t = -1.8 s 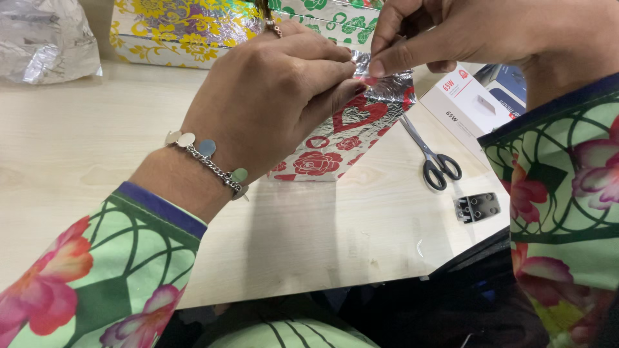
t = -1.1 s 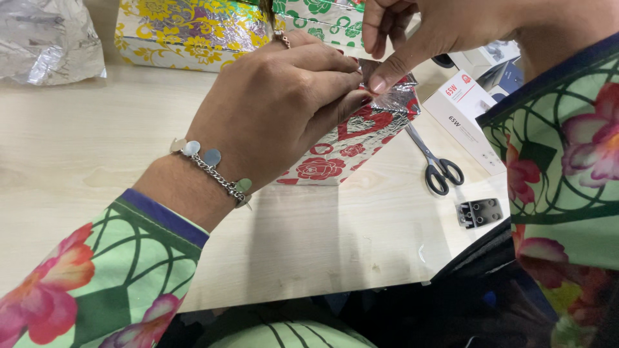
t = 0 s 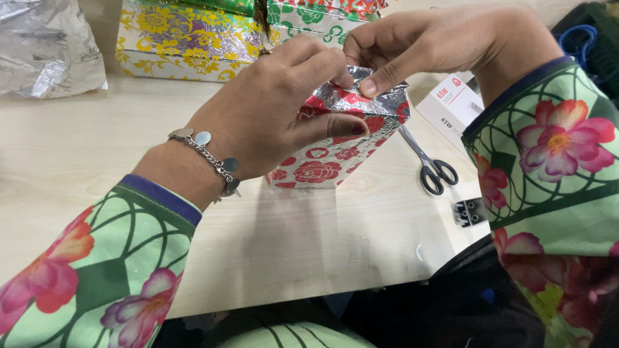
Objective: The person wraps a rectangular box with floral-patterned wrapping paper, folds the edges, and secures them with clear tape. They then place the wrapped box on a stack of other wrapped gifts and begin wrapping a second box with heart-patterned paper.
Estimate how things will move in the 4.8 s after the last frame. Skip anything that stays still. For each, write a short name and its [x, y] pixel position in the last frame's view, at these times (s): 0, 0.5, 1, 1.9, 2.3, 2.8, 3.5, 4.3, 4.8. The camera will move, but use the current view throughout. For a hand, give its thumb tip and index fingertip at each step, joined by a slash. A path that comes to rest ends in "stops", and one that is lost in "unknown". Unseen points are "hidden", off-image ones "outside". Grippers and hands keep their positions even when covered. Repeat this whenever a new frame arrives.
box wrapped in red rose-patterned foil: [337, 137] [341, 137] [323, 102] [296, 141] [299, 135] [298, 139] [292, 142] [287, 141] [287, 141]
left hand: [354, 133]/[342, 86] [352, 131]/[345, 80] [312, 61]/[281, 41] [263, 133]/[225, 96] [306, 151]/[291, 104] [305, 153]/[290, 107] [255, 138]/[228, 110] [247, 139]/[218, 107] [253, 137]/[214, 97]
right hand: [367, 94]/[353, 88] [369, 80]/[358, 78] [423, 85]/[358, 72] [360, 124]/[367, 117] [308, 155]/[319, 111] [302, 170]/[318, 115] [348, 135]/[356, 120] [344, 134]/[350, 118] [340, 137]/[355, 119]

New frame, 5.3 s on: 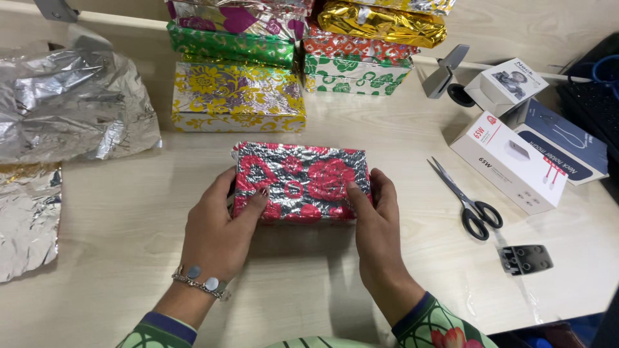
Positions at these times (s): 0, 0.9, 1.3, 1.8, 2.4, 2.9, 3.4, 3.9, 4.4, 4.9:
box wrapped in red rose-patterned foil: [301, 182] [194, 59] [210, 72] [221, 73] [216, 68] [219, 85] stops
crumpled silver and gold foil sheet: [68, 106] [68, 106] [68, 106] [68, 106] [68, 106] outside [72, 223] [143, 237] [259, 205] [351, 194]
orange heart-patterned wrapping sheet with silver back: [25, 222] [25, 222] [25, 222] [25, 222] [25, 222] [25, 222] [25, 222] [25, 222] [17, 191] [152, 257]
left hand: [263, 196]/[246, 171] [141, 63]/[131, 55] [147, 73]/[145, 70] [162, 76]/[162, 70] [156, 101]/[137, 92] [171, 184]/[109, 155] [239, 236]/[214, 205] [114, 211]/[69, 219] [171, 225]/[115, 189] [317, 300]/[285, 265]
right hand: [355, 184]/[367, 171] [254, 88]/[260, 66] [269, 97]/[282, 79] [285, 93]/[287, 90] [282, 111]/[294, 103] [269, 169]/[280, 151] [242, 188]/[256, 157] [233, 236]/[246, 223] [351, 163]/[338, 161] [376, 150]/[352, 142]

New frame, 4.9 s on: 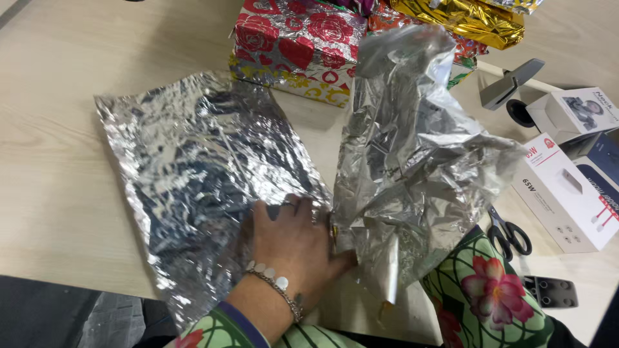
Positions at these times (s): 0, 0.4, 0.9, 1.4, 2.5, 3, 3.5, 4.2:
crumpled silver and gold foil sheet: [416, 159] [325, 143] [163, 108] stops
orange heart-patterned wrapping sheet with silver back: [208, 184] [362, 257] [324, 224] [342, 203] [360, 180] [365, 180] [365, 180] [374, 182]
white 65W charger box: [566, 191] [566, 191] [566, 191] [566, 191] [566, 191] [566, 191] [566, 191] [540, 183]
left hand: [352, 257]/[322, 222] [382, 308]/[375, 278] [315, 188]/[302, 150] [303, 178]/[291, 150] [353, 218]/[332, 157] [375, 221]/[362, 164] stops
right hand: [440, 130]/[417, 118] [426, 110]/[400, 101] [331, 164]/[318, 151] [328, 209]/[364, 172] [384, 202]/[410, 165] [401, 205]/[422, 170] [436, 196]/[467, 169] [510, 210]/[584, 174]

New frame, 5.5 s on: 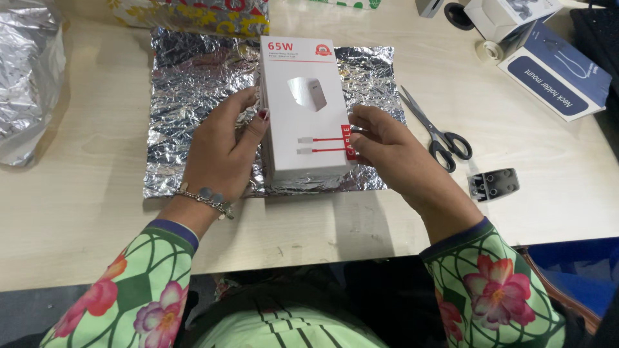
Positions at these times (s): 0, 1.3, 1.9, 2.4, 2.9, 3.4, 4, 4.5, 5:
orange heart-patterned wrapping sheet with silver back: [253, 121] [253, 121] [253, 121] [253, 121] [253, 121] [253, 121] [253, 110] [249, 105] [234, 101]
white 65W charger box: [305, 108] [303, 106] [298, 106] [295, 107] [293, 109] [292, 111] [293, 111] [292, 114] [293, 117]
left hand: [267, 114]/[253, 88] [273, 132]/[265, 106] [273, 130]/[266, 103] [273, 134]/[266, 108] [275, 136]/[269, 113] [274, 139]/[264, 114] [274, 137]/[264, 113] [269, 134]/[256, 104] [274, 129]/[255, 99]
right hand: [353, 136]/[351, 112] [349, 143]/[349, 125] [347, 141]/[348, 125] [345, 141]/[345, 124] [346, 141]/[344, 127] [345, 141]/[344, 126] [395, 130]/[421, 126] [408, 118]/[408, 116] [387, 94]/[379, 84]

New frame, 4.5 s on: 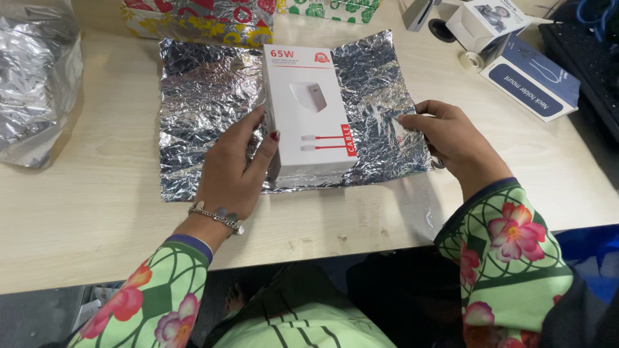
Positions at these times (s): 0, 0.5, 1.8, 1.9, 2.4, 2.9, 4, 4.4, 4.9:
orange heart-patterned wrapping sheet with silver back: [255, 108] [250, 100] [242, 98] [243, 98] [247, 96] [254, 95] [257, 90] [258, 92] [258, 95]
white 65W charger box: [309, 111] [308, 115] [279, 112] [280, 112] [281, 112] stops
left hand: [277, 135]/[262, 107] [279, 131]/[259, 103] [288, 109]/[270, 119] [292, 108]/[272, 122] [293, 117]/[273, 121] [294, 120]/[276, 117] [294, 120]/[282, 106] [294, 120]/[279, 96] [293, 121]/[279, 96]
right hand: [403, 121]/[403, 120] [387, 97]/[378, 88] [294, 135]/[299, 116] [295, 132]/[301, 123] [304, 126]/[301, 119] [327, 107]/[324, 90] [320, 125]/[309, 98] [312, 130]/[308, 106] [311, 130]/[305, 101]

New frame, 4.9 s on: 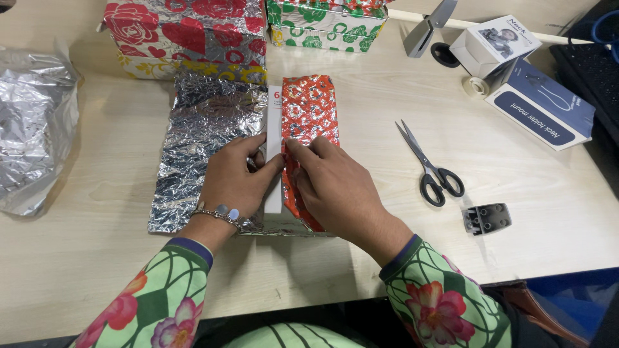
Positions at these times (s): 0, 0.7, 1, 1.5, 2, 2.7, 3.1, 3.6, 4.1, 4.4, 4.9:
orange heart-patterned wrapping sheet with silver back: [250, 133] [250, 158] [250, 159] [254, 158] [297, 155] [301, 139] [303, 139] [304, 140] [304, 139] [304, 143] [298, 139]
white 65W charger box: [275, 147] [275, 153] [274, 155] [275, 155] [277, 202] hidden hidden hidden hidden hidden hidden
left hand: [282, 159]/[269, 134] [199, 159]/[140, 155] [191, 149]/[160, 159] [243, 111]/[219, 120] [297, 111]/[285, 115] [315, 126]/[302, 130] [313, 130]/[302, 132] [329, 128]/[314, 130] [354, 166]/[338, 140] [354, 172]/[346, 150] [319, 178]/[330, 157]
right hand: [297, 171]/[291, 141] [297, 174]/[292, 143] [296, 173]/[292, 144] [297, 175]/[291, 146] [297, 177]/[290, 148] [305, 175]/[295, 149] [312, 170]/[302, 145] [337, 156]/[331, 126] [374, 134]/[360, 124] [386, 133]/[365, 128] [414, 106]/[400, 110]

